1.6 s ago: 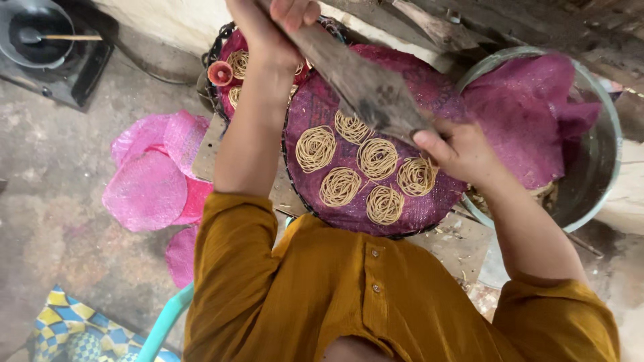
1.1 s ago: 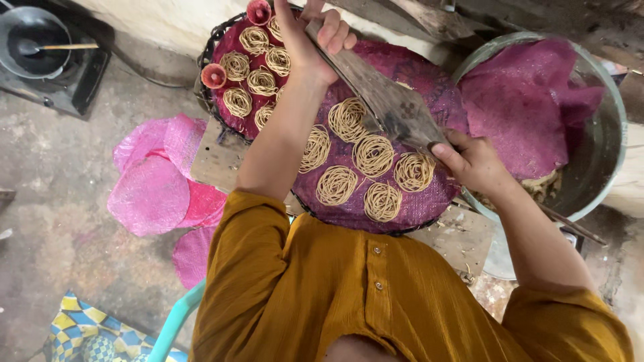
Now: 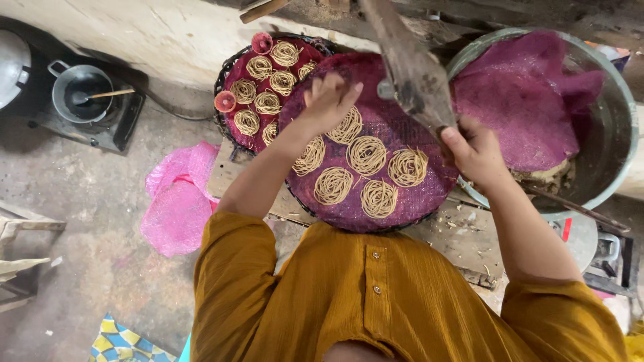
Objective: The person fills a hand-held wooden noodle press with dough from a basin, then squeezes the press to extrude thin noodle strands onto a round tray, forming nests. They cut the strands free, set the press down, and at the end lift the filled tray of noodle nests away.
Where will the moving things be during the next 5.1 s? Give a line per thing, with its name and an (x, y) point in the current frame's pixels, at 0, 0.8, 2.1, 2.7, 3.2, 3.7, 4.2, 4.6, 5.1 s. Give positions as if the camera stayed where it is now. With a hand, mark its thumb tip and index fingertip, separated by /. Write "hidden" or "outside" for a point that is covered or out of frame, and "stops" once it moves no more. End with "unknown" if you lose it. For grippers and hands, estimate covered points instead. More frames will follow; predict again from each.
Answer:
dark wooden press handle with metal barrel: (404, 93) (523, 182) (361, 177) (379, 181) (448, 157) (479, 144) (473, 137) (474, 144) (470, 142)
wooden press handle with white plunger: (421, 78) (618, 179) (431, 210) (439, 205) (468, 195) (451, 183) (449, 176) (447, 184) (446, 182)
long wooden spatula: (563, 202) hidden (524, 203) (516, 215) (639, 178) outside outside outside outside
left hand: (358, 87)/(352, 81) (487, 189)/(485, 179) (370, 151)/(394, 154) (398, 206)/(409, 165) (455, 172)/(451, 161) (470, 152)/(464, 145) (465, 145)/(458, 137) (469, 146)/(463, 139) (464, 145)/(455, 143)
right hand: (446, 129)/(446, 136) (571, 180)/(614, 138) (502, 209)/(498, 210) (478, 212)/(470, 214) outside/(625, 183) (553, 149)/(555, 145) (637, 128)/outside (555, 152)/(550, 145) (640, 150)/outside

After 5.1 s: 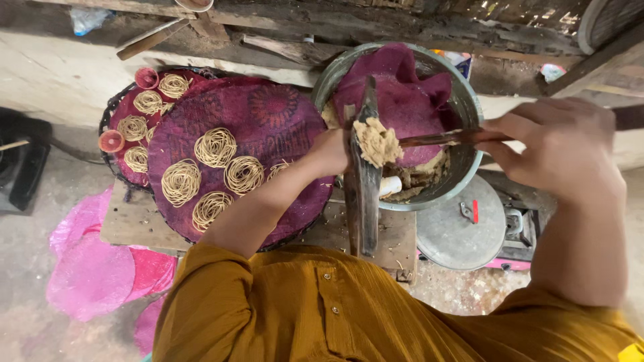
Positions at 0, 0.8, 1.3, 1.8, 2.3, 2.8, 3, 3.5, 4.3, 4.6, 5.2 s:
dark wooden press handle with metal barrel: (366, 149) (378, 145) (369, 134) (373, 140) (368, 128) (372, 130) (385, 133) (287, 138) (129, 197) (109, 172) (212, 120)
wooden press handle with white plunger: (353, 189) (359, 185) (354, 179) (354, 183) (354, 171) (364, 178) (370, 181) (344, 175) (267, 187) (258, 155) (336, 180)
long wooden spatula: (498, 133) (493, 122) (493, 138) (478, 140) (426, 157) (426, 156) (427, 153) (417, 195) (446, 162) stops
left hand: (361, 152)/(355, 152) (371, 151)/(368, 146) (366, 138)/(362, 132) (361, 146)/(359, 137) (362, 137)/(357, 129) (369, 137)/(358, 131) (372, 138)/(373, 136) (307, 150)/(306, 136) (173, 191)/(168, 166) (154, 161)/(144, 132) (270, 145)/(272, 107)
right hand: (475, 138)/(487, 129) (436, 132)/(436, 126) (485, 139)/(500, 131) (442, 141)/(436, 134) (443, 160)/(446, 157) (429, 158)/(435, 158) (424, 154)/(433, 155) (431, 206)/(436, 199) (316, 240)/(321, 232) (383, 213)/(382, 202) (375, 215)/(305, 190)

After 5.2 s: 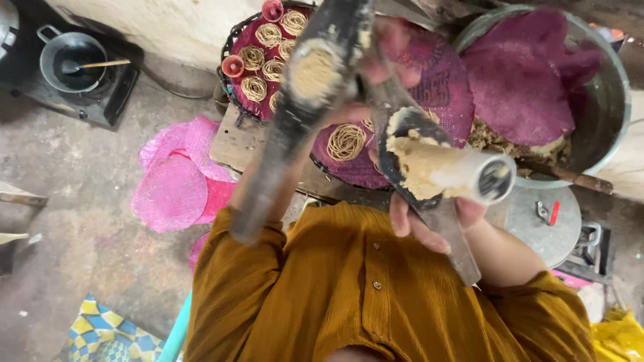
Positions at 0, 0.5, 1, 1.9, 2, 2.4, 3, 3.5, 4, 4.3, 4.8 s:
dark wooden press handle with metal barrel: (314, 75) (376, 112) (390, 78) (212, 172) (222, 170) (249, 168) (276, 155) (337, 165) (424, 179) (416, 158) (402, 142)
wooden press handle with white plunger: (423, 161) (494, 113) (453, 76) (152, 175) (157, 177) (188, 181) (226, 151) (319, 118) (518, 148) (485, 134) (448, 134)
round tray with purple printed mesh: (387, 106) (387, 106) (387, 106) (373, 119) (374, 115) (369, 111) (374, 109) (380, 103) stops
left hand: (362, 112)/(379, 71) (386, 137)/(405, 93) (396, 107)/(398, 70) (217, 159)/(241, 135) (225, 156)/(249, 135) (242, 150)/(270, 140) (255, 123)/(289, 124) (325, 136)/(324, 94) (434, 88)/outside (404, 65)/outside (326, 22)/(360, 30)
right hand: (461, 204)/(383, 165) (458, 162)/(543, 50) (434, 140)/(486, 37) (468, 144)/(460, 143) (463, 155)/(453, 155) (433, 189)/(432, 184) (466, 125)/(459, 129) (442, 203)/(426, 199) (535, 219)/(439, 201) (525, 197)/(450, 178) (493, 197)/(449, 175)

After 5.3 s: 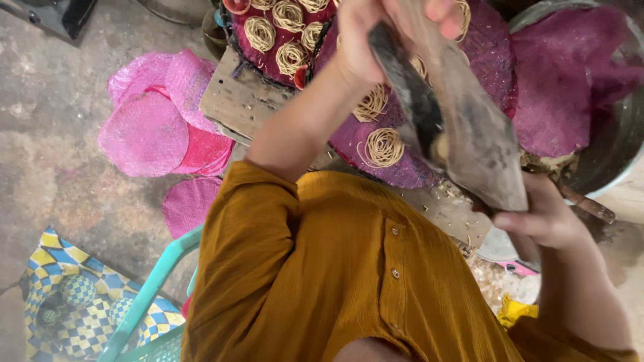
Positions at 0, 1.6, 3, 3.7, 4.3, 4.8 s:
dark wooden press handle with metal barrel: (425, 126) (441, 90) (498, 99) (489, 98) (473, 115) (485, 108)
wooden press handle with white plunger: (478, 141) (480, 95) (540, 110) (529, 118) (510, 136) (514, 122)
left hand: outside/(427, 2) outside outside outside outside outside
right hand: (500, 221)/(479, 189) (502, 175)/(493, 167) (562, 174)/(525, 177) (548, 180)/(534, 173) (525, 194)/(527, 171) (522, 182)/(519, 176)

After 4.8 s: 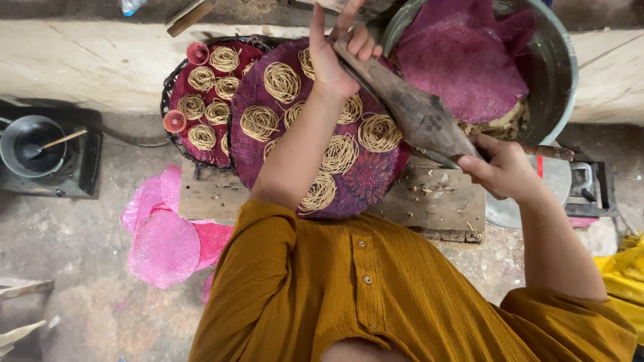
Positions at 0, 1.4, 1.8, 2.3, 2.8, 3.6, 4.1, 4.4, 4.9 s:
dark wooden press handle with metal barrel: (394, 119) (406, 113) (343, 87) (359, 143) (375, 143) (372, 152) (383, 157) (383, 156) (393, 136)
wooden press handle with white plunger: (423, 119) hidden (476, 117) (426, 157) (437, 158) (434, 161) (440, 163) (440, 162) (433, 163)
long wooden spatula: (533, 150) hidden (528, 156) (526, 142) (518, 134) (493, 153) (508, 139) (497, 152) (537, 134)
left hand: (314, 7)/outside (429, 137)/(441, 111) (398, 110)/(404, 77) (354, 103)/(390, 117) (375, 126)/(398, 122) (381, 150)/(387, 124) (401, 177)/(401, 132) (402, 179)/(401, 136) (412, 157)/(408, 125)

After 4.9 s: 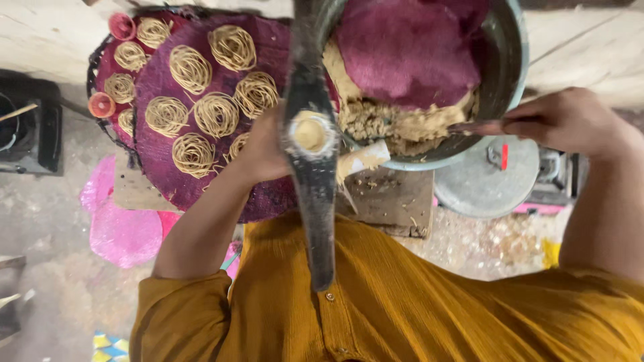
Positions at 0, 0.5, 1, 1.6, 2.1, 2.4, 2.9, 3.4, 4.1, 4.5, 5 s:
dark wooden press handle with metal barrel: (311, 134) (369, 108) (362, 82) (377, 106) (373, 112) (376, 109) (375, 100) (367, 79) (391, 78) (317, 46) (285, 141)
wooden press handle with white plunger: (354, 164) (353, 160) (359, 144) (364, 159) (357, 160) (357, 157) (360, 152) (361, 143) (379, 141) (362, 137) (405, 137)
long wooden spatula: (488, 127) (502, 67) (517, 82) (491, 81) (537, 85) (496, 94) (536, 85) (526, 79) (447, 109) (474, 121) hidden
left hand: (332, 157)/(329, 121) (368, 116)/(363, 103) (362, 99)/(357, 86) (374, 114)/(365, 104) (367, 117)/(360, 103) (363, 116)/(353, 106) (369, 110)/(359, 107) (370, 96)/(360, 90) (376, 90)/(369, 85) (341, 79)/(346, 52) (313, 158)/(314, 106)
right hand: (505, 131)/(501, 123) (508, 83)/(512, 50) (495, 80)/(487, 70) (441, 91)/(438, 90) (497, 88)/(505, 89) (442, 104)/(436, 90) (489, 95)/(507, 79) (499, 83)/(515, 66) (439, 115)/(444, 108) (451, 124)/(457, 110) (417, 171)/(387, 125)

